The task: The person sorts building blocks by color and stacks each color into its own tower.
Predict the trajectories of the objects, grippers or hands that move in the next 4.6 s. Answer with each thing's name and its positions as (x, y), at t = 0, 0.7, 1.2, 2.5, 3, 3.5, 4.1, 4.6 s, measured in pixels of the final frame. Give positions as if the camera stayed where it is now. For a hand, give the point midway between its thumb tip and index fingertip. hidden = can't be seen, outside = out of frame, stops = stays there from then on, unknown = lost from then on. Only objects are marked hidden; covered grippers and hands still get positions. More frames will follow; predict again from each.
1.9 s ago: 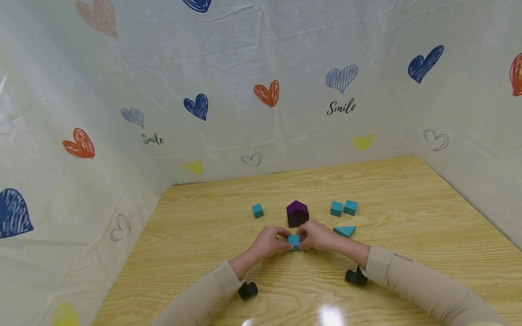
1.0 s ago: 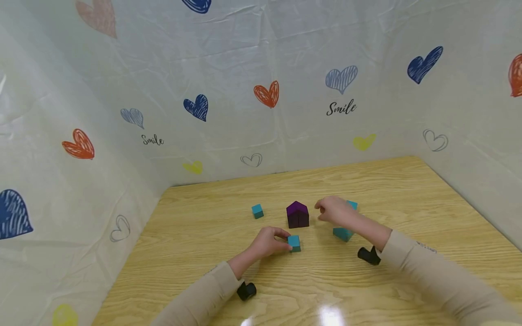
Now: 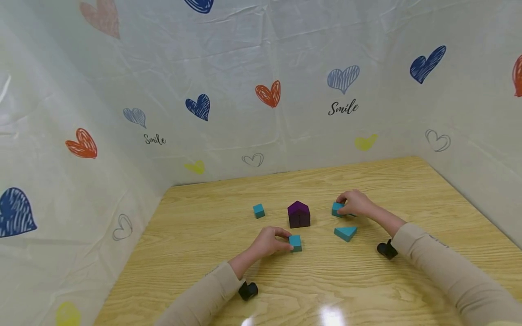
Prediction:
teal cube: (337, 209) (337, 209) (337, 209) (314, 235) (309, 243) stops
right hand: (337, 209) (340, 210) (340, 210) (316, 236) (311, 246) stops

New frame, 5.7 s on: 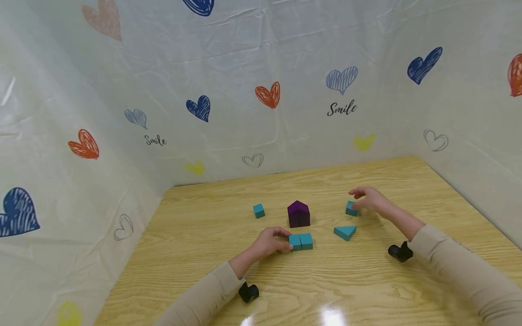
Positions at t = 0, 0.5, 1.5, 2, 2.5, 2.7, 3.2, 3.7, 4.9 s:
teal cube: (352, 208) (352, 208) (347, 208) (331, 217) (316, 228) (313, 230) (309, 235) stops
right hand: (349, 201) (354, 209) (349, 209) (332, 219) (316, 230) (313, 232) (309, 237) stops

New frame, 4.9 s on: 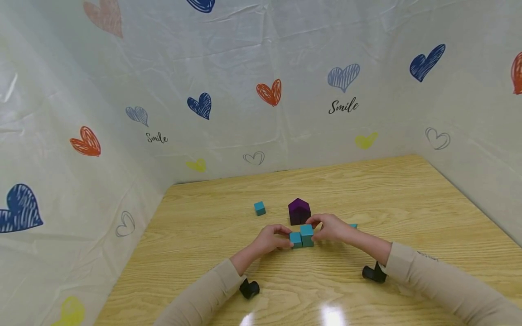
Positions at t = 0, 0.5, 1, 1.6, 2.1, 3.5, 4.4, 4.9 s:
teal cube: (259, 208) (259, 208) (259, 208) (259, 208) (259, 208) (270, 214) (286, 229) (292, 232)
left hand: (291, 241) (291, 241) (290, 241) (288, 233) (257, 205) (267, 216) (284, 230) (290, 234)

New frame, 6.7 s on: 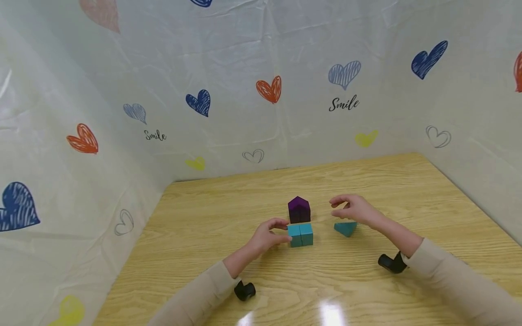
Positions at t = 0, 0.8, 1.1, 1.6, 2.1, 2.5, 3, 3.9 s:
teal triangular block: (346, 228) (345, 227) (344, 226) (346, 221) (346, 222) (345, 221) (344, 223) (331, 216)
right hand: (330, 209) (344, 232) (344, 229) (343, 220) (344, 219) (345, 224) (346, 224) (332, 216)

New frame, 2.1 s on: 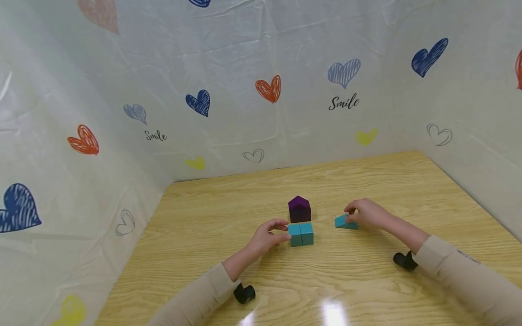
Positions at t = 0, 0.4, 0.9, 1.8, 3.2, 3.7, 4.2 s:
teal triangular block: (346, 222) (345, 221) (344, 222) (331, 215) (299, 225) stops
right hand: (345, 219) (346, 223) (346, 223) (332, 215) (299, 226) stops

